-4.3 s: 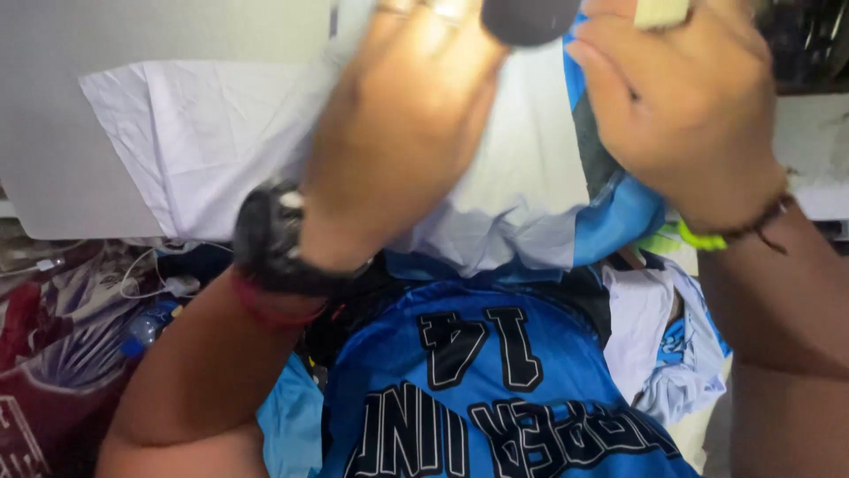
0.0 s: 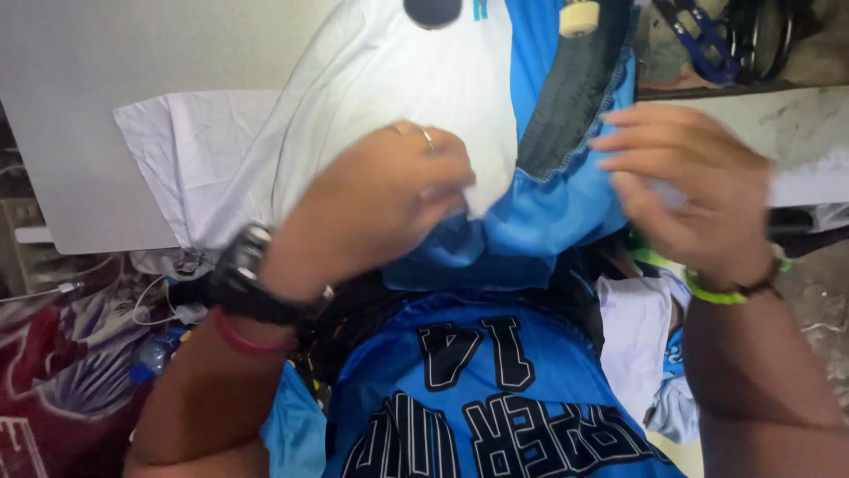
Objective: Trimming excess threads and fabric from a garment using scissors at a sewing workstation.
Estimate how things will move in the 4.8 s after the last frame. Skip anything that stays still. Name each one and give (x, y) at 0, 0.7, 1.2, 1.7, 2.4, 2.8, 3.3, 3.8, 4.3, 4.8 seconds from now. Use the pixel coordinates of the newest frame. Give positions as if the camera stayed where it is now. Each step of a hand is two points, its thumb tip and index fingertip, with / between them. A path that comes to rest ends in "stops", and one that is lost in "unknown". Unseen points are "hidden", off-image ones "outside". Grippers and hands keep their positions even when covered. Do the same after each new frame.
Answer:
blue and white shorts with dark waistband: (484, 133) (485, 133) (479, 130) (491, 133) (472, 127) (468, 132) (466, 141) (457, 144) (465, 142) (476, 124)
left hand: (464, 186)/(462, 181) (464, 83)/(440, 109) (482, 163)/(450, 137) (420, 104)/(429, 99) (386, 112)/(400, 45) (403, 173)/(411, 184) (482, 225)/(443, 185) (343, 204)/(359, 223) (401, 210)/(402, 189) (495, 224)/(454, 185)
right hand: (625, 169)/(610, 167) (495, 254)/(499, 205) (497, 210)/(517, 205) (510, 190)/(521, 189) (534, 98)/(529, 83) (560, 81)/(517, 59) (493, 197)/(487, 178) (511, 218)/(486, 196) (508, 208)/(492, 200) (511, 173)/(515, 197)

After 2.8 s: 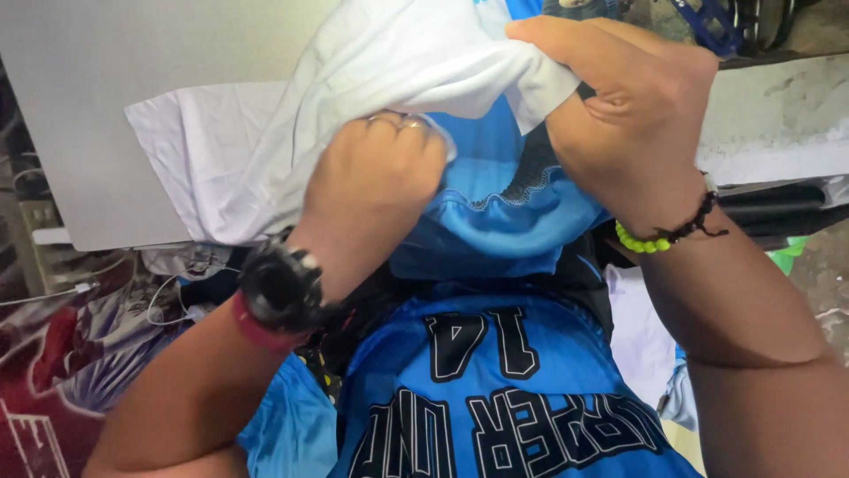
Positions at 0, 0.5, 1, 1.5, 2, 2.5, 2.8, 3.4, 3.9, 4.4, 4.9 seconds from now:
blue and white shorts with dark waistband: (471, 113) (469, 121) (460, 125) (468, 124) (479, 107) (483, 107) (490, 90) (391, 85) (461, 116) (468, 112) (466, 108)
left hand: (408, 159)/(416, 169) (487, 204)/(447, 165) (350, 189)/(367, 207) (407, 193)/(407, 172) (500, 205)/(458, 170) (471, 116)/(435, 139) (471, 107)/(457, 128) (456, 172)/(441, 161) (455, 219)/(469, 163) (454, 246)/(474, 173) (460, 242)/(484, 172)
right hand: (560, 54)/(516, 33) (498, 177)/(491, 159) (517, 199)/(491, 178) (513, 189)/(497, 183) (515, 154)/(519, 179) (529, 79)/(524, 133) (532, 79)/(528, 131) (546, 159)/(499, 162) (496, 213)/(489, 164) (490, 231)/(489, 167) (493, 232)/(497, 169)

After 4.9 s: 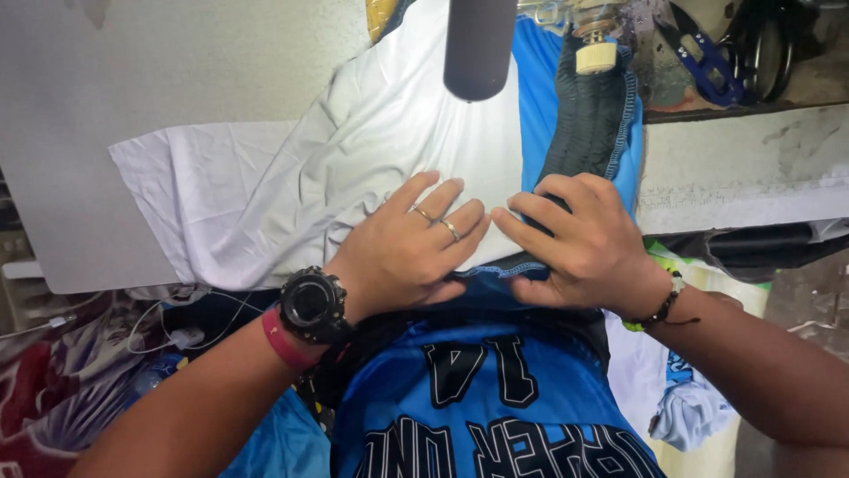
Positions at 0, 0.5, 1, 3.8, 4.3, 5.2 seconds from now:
blue and white shorts with dark waistband: (471, 153) (452, 135) (458, 112) (460, 148) (431, 125) (506, 150)
left hand: (462, 283)/(488, 217) (467, 282)/(485, 211) (470, 243)/(482, 172) (475, 100)/(465, 60) outside (453, 49)/outside
right hand: (499, 283)/(502, 216) (501, 273)/(501, 204) (493, 238)/(497, 167) unknown

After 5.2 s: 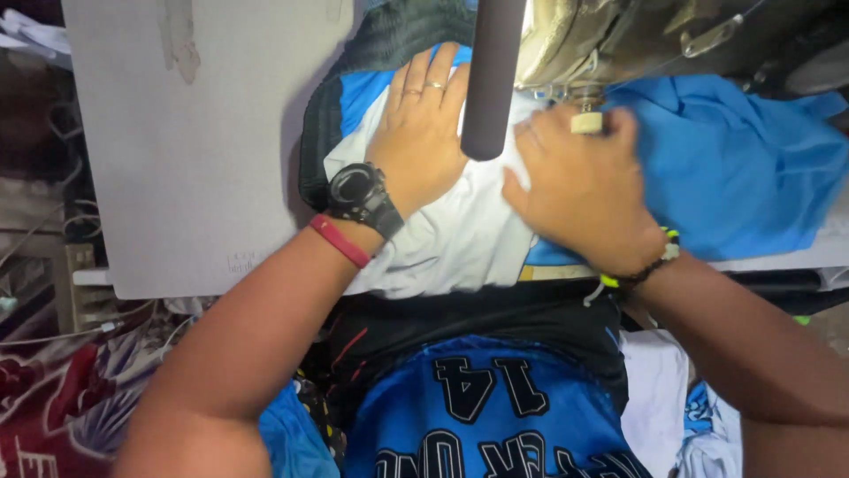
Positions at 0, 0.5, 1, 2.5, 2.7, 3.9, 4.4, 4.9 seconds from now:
blue and white shorts with dark waistband: (511, 199) (510, 214) (512, 203) (513, 214) (526, 196) (526, 170) (520, 183) (551, 168)
left hand: (468, 115)/(469, 67) (476, 125)/(498, 84) (496, 140)/(483, 79) (492, 149)/(490, 105) (492, 144)/(490, 82) (496, 138)/(494, 66) (472, 148)/(490, 81) (535, 151)/(491, 103)
right hand: (506, 165)/(533, 154) (508, 156)/(525, 87) (519, 156)/(539, 90) (519, 159)/(534, 105) unknown

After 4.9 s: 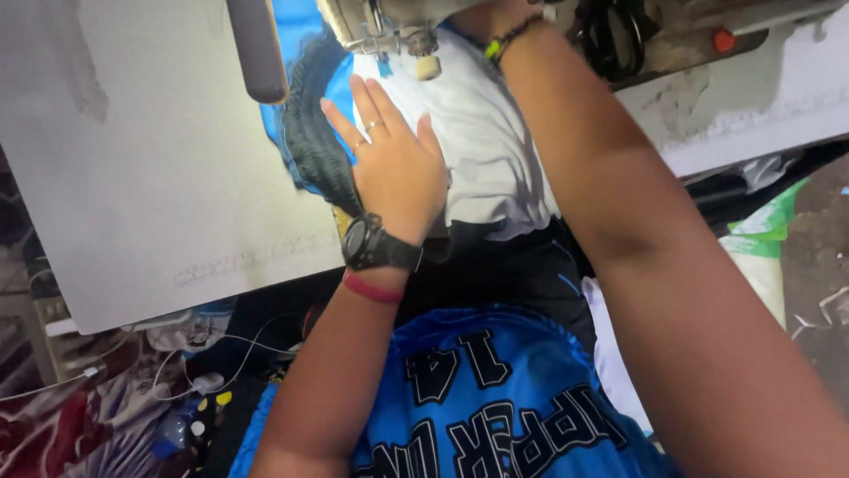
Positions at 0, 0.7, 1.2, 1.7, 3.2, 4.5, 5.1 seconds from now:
blue and white shorts with dark waistband: (458, 133) (428, 154) (411, 108) (430, 148) (408, 127) (408, 128) (424, 147)
left hand: (424, 117)/(368, 82) (390, 147)/(382, 108) (397, 125)/(382, 94) (401, 150)/(383, 112) (412, 127)/(381, 66) (423, 139)/(379, 69) (447, 266)/(409, 247)
right hand: (455, 53)/(457, 49) (451, 23)/(446, 25) unknown

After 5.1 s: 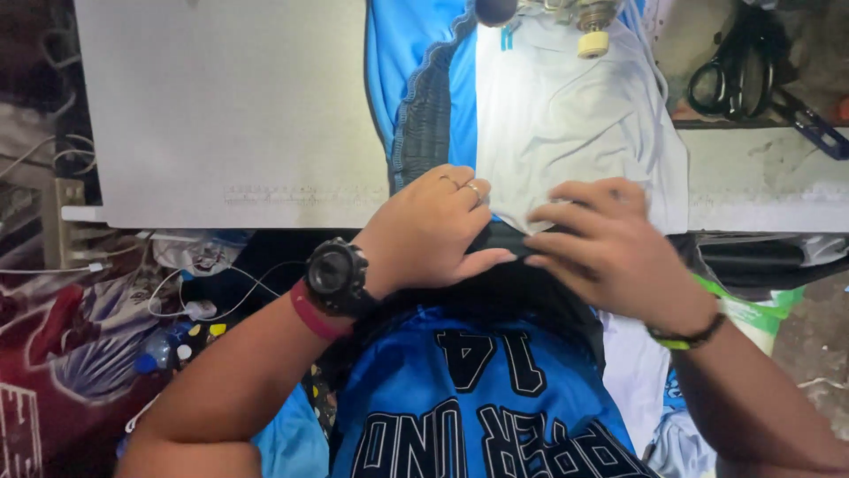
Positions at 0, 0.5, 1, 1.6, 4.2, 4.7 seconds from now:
blue and white shorts with dark waistband: (524, 126) (506, 106) (500, 125) (501, 115) (517, 86) (522, 102)
blue thread snips: (809, 123) (787, 201) (773, 254) (566, 184) hidden (778, 152)
left hand: (513, 256)/(473, 226) (501, 200)/(496, 215) (413, 177)/(437, 167) (491, 218)/(499, 224) (505, 147)/(508, 124) (504, 173)/(503, 113)

